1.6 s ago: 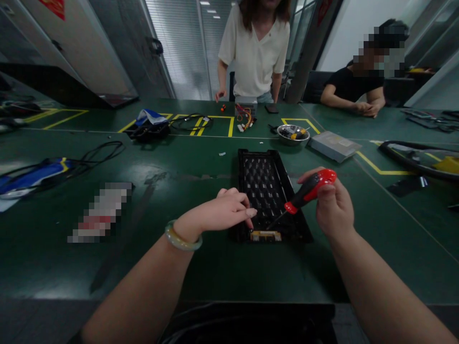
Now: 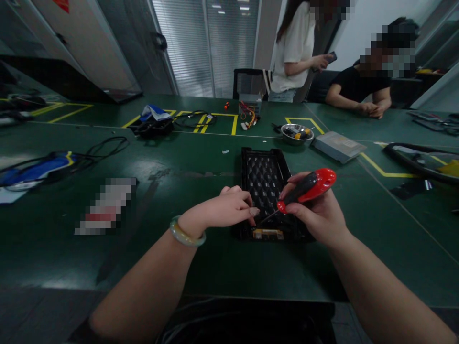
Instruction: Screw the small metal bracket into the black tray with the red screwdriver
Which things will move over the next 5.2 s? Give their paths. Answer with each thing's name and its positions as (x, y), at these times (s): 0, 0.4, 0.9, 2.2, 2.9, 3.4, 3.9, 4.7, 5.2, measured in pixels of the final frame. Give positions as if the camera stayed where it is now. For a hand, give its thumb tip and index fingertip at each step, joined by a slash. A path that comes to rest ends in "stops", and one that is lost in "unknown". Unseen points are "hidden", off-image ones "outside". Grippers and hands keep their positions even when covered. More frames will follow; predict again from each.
red and black screwdriver: (294, 196) (279, 190) (270, 187) (275, 188) (271, 186) (269, 190) (269, 187) (268, 185) (271, 184)
right hand: (283, 208)/(291, 181) (270, 205)/(270, 188) (256, 200)/(261, 173) (272, 198)/(269, 165) (278, 194)/(267, 151) (274, 199)/(263, 154) (276, 194)/(265, 148) (270, 195)/(263, 141) (269, 192)/(259, 143)

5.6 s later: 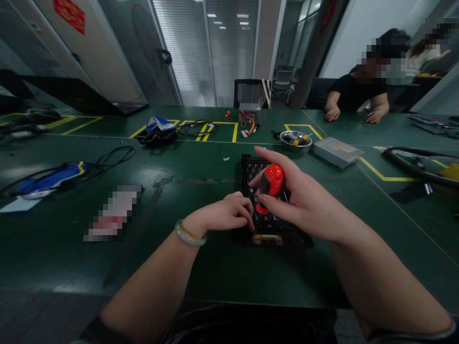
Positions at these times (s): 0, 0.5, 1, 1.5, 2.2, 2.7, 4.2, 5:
red and black screwdriver: (268, 190) (283, 176) (302, 166) (315, 178) (306, 179) (302, 183) (291, 185) (301, 182)
left hand: (247, 221)/(253, 230) (246, 220)/(255, 228) (255, 214)/(254, 214) (266, 213)/(266, 211) (261, 200)/(260, 200) (260, 196)/(260, 197) (259, 202)/(265, 200) (265, 209)/(275, 206)
right hand: (267, 198)/(258, 149) (281, 180)/(282, 130) (303, 163)/(316, 149) (333, 166)/(330, 175) (322, 169)/(327, 176) (315, 173)/(320, 178) (305, 174)/(307, 182) (314, 173)/(319, 176)

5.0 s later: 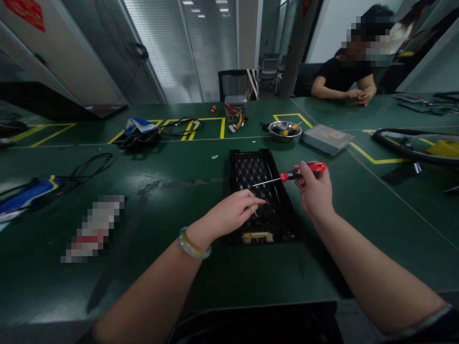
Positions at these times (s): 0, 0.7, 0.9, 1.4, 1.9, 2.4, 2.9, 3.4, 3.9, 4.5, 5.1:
red and black screwdriver: (291, 175) (294, 175) (295, 174) (301, 174) (300, 174) (301, 174) (316, 173) (340, 203) (313, 207) (311, 205) (301, 198)
left hand: (256, 206)/(267, 203) (264, 225)/(271, 226) (263, 226)/(271, 226) (269, 231)/(274, 232) (268, 231)/(271, 231) (265, 232)/(271, 232) (263, 227)/(271, 229) (264, 229)/(270, 229) stops
right hand: (303, 164)/(309, 166) (305, 163)/(311, 165) (305, 162)/(312, 164) (313, 160)/(318, 163) (313, 160)/(317, 162) (313, 160)/(319, 163) (334, 154)/(336, 159) (355, 194)/(358, 178) (315, 201)/(324, 185) (306, 206)/(324, 183) (305, 202)/(310, 169)

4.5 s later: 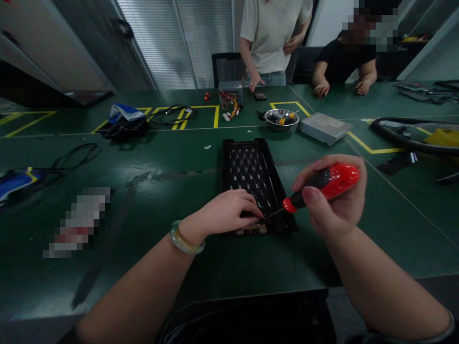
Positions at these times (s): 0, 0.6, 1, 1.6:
red and black screwdriver: (306, 194) (295, 187) stops
left hand: (258, 221)/(265, 220) (259, 221)/(264, 220) (247, 194)/(250, 194) (236, 185)/(238, 185)
right hand: (299, 195)/(320, 169) (299, 190)/(305, 155) (309, 186)/(300, 154) (292, 187)/(303, 154)

